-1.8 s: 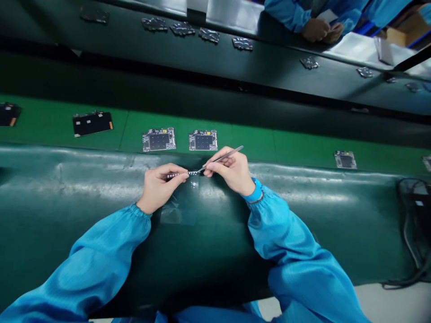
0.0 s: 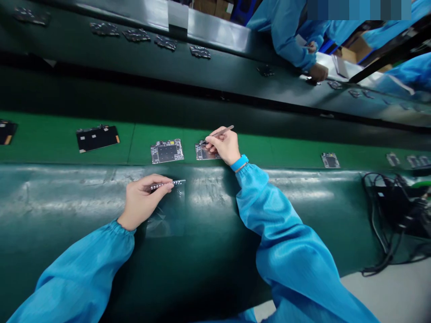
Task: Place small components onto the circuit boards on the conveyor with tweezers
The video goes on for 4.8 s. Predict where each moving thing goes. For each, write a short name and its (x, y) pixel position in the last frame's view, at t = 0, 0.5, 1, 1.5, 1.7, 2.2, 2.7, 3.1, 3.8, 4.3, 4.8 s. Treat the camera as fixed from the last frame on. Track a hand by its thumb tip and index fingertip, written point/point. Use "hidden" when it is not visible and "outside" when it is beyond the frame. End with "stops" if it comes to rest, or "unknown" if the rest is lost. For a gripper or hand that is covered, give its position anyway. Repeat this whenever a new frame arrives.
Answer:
metal tweezers: (218, 135) (218, 142) (201, 162) (200, 153) (198, 134) (200, 134) (208, 137) (184, 131) (130, 117) (101, 113) (129, 124)
narrow strip of small components: (168, 184) (168, 184) (168, 183) (167, 184) (167, 184) (168, 184) (167, 184) (168, 184) (105, 213) (83, 213) (102, 205)
black circuit board: (98, 137) (98, 137) (98, 137) (98, 137) (98, 137) (98, 137) (98, 137) (98, 137) (138, 140) (159, 144) (171, 146)
black circuit board: (5, 133) (5, 133) (5, 133) (5, 133) (5, 133) (5, 133) (5, 133) (5, 133) (5, 133) (56, 133) (117, 144)
left hand: (172, 184)/(171, 183) (172, 184)/(171, 183) (172, 183)/(171, 182) (172, 182)/(171, 182) (172, 183)/(171, 182) (172, 183)/(171, 183) (172, 183)/(171, 183) (172, 183)/(171, 181) (110, 211)/(111, 209) (89, 209)/(93, 207) (109, 202)/(110, 200)
right hand: (205, 138)/(210, 138) (203, 145)/(209, 145) (183, 171)/(191, 168) (183, 156)/(192, 156) (182, 137)/(190, 139) (188, 138)/(194, 138) (194, 140)/(201, 140) (184, 128)/(183, 127) (132, 142)/(123, 126) (90, 134)/(88, 118) (101, 127)/(105, 126)

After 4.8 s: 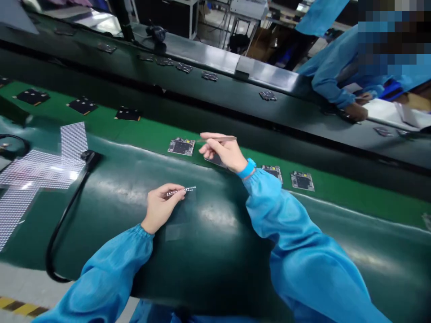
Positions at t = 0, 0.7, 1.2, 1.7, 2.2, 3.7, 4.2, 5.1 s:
metal tweezers: (220, 139) (245, 178) (245, 177) (244, 177) (254, 154) (243, 174) (240, 175) (239, 147)
narrow strip of small components: (181, 191) (214, 187) stops
left hand: (186, 190)/(184, 189) (216, 187)/(215, 187) stops
right hand: (206, 138)/(200, 137) (231, 182)/(233, 180) (230, 181)/(233, 181) (230, 181)/(232, 181) (241, 155)/(246, 156) (231, 179)/(232, 178) (228, 179)/(230, 179) (227, 150)/(231, 149)

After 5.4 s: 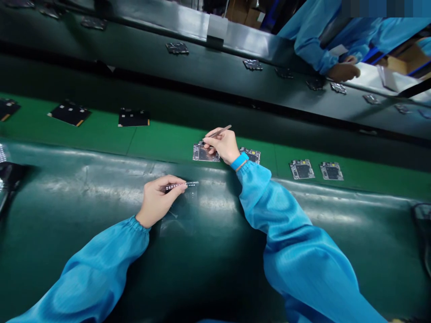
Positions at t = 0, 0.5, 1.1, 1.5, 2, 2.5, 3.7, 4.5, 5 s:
metal tweezers: (215, 134) (222, 136) (230, 139) (234, 139) (240, 141) (247, 144) (259, 146) (232, 130) (223, 121)
black circuit board: (134, 118) (134, 118) (134, 118) (134, 118) (134, 118) (134, 118) (134, 118) (134, 118) (196, 135)
right hand: (204, 140)/(207, 138) (208, 140)/(213, 139) (216, 142)/(221, 142) (221, 142)/(225, 142) (226, 144)/(230, 144) (231, 146)/(236, 145) (245, 147)/(248, 148) (222, 138)/(220, 130) (202, 139)/(205, 124)

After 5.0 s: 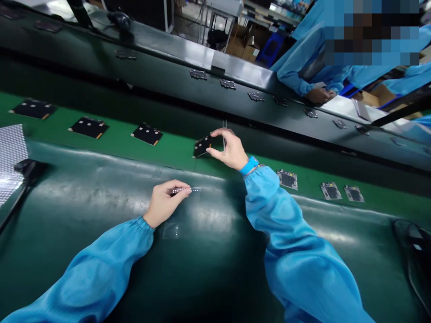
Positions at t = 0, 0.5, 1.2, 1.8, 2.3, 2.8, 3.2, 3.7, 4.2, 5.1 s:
metal tweezers: (224, 136) (170, 129) (213, 148) (214, 175) (214, 175) (232, 146) (232, 146) (236, 148) (232, 155) (212, 170)
narrow strip of small components: (187, 190) (156, 188) (167, 186) (185, 186) stops
black circuit board: (147, 135) (150, 136) (166, 150) stops
left hand: (189, 190)/(189, 189) (161, 187)/(160, 187) (172, 185)/(171, 185) (189, 186)/(188, 186) stops
right hand: (206, 150)/(209, 138) (161, 144)/(164, 136) (200, 142)/(191, 147) (199, 180)/(201, 179) (199, 180)/(200, 181) (220, 145)/(225, 146) (222, 146)/(225, 146) (226, 149)/(230, 148) (219, 158)/(222, 156) (199, 171)/(203, 171)

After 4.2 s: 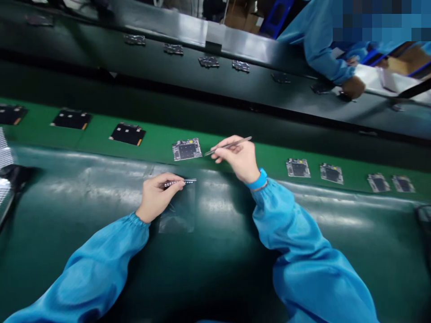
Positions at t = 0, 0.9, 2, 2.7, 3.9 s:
metal tweezers: (228, 145) (204, 164) (217, 141) (225, 142) (170, 132)
narrow strip of small components: (180, 182) (178, 184) (179, 184) (179, 184) (154, 189)
black circuit board: (128, 134) (128, 134) (128, 134) (128, 134) (159, 138)
left hand: (182, 183)/(181, 183) (183, 182)/(182, 183) (182, 183)/(181, 183) (181, 184)/(181, 183) (156, 190)/(154, 187)
right hand: (213, 150)/(217, 148) (190, 167)/(195, 166) (204, 144)/(209, 143) (212, 145)/(217, 144) (159, 140)/(159, 128)

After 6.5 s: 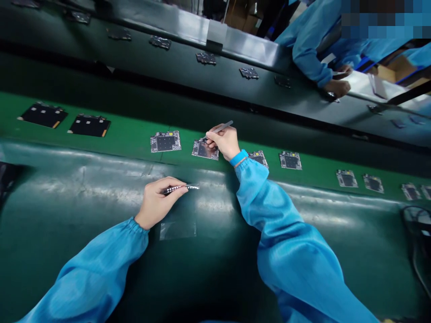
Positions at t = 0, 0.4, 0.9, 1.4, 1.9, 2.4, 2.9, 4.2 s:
metal tweezers: (217, 132) (220, 133) (227, 136) (205, 168) (204, 170) (207, 132) (207, 131) (168, 132)
narrow strip of small components: (182, 188) (182, 189) (182, 188) (181, 187) (181, 187) (183, 186) (182, 187) (158, 196)
black circuit board: (89, 126) (89, 126) (89, 126) (89, 126) (89, 126) (89, 126) (89, 126) (131, 138)
left hand: (186, 188)/(186, 187) (185, 188)/(184, 188) (185, 188)/(184, 187) (186, 187)/(185, 187) (186, 187)/(185, 188) (186, 187)/(185, 187) (187, 187)/(185, 187) (162, 195)/(162, 194)
right hand: (204, 132)/(210, 133) (210, 136)/(214, 135) (214, 138)/(219, 138) (187, 177)/(192, 174) (185, 181)/(189, 177) (192, 136)/(199, 136) (195, 134)/(201, 133) (159, 147)/(161, 135)

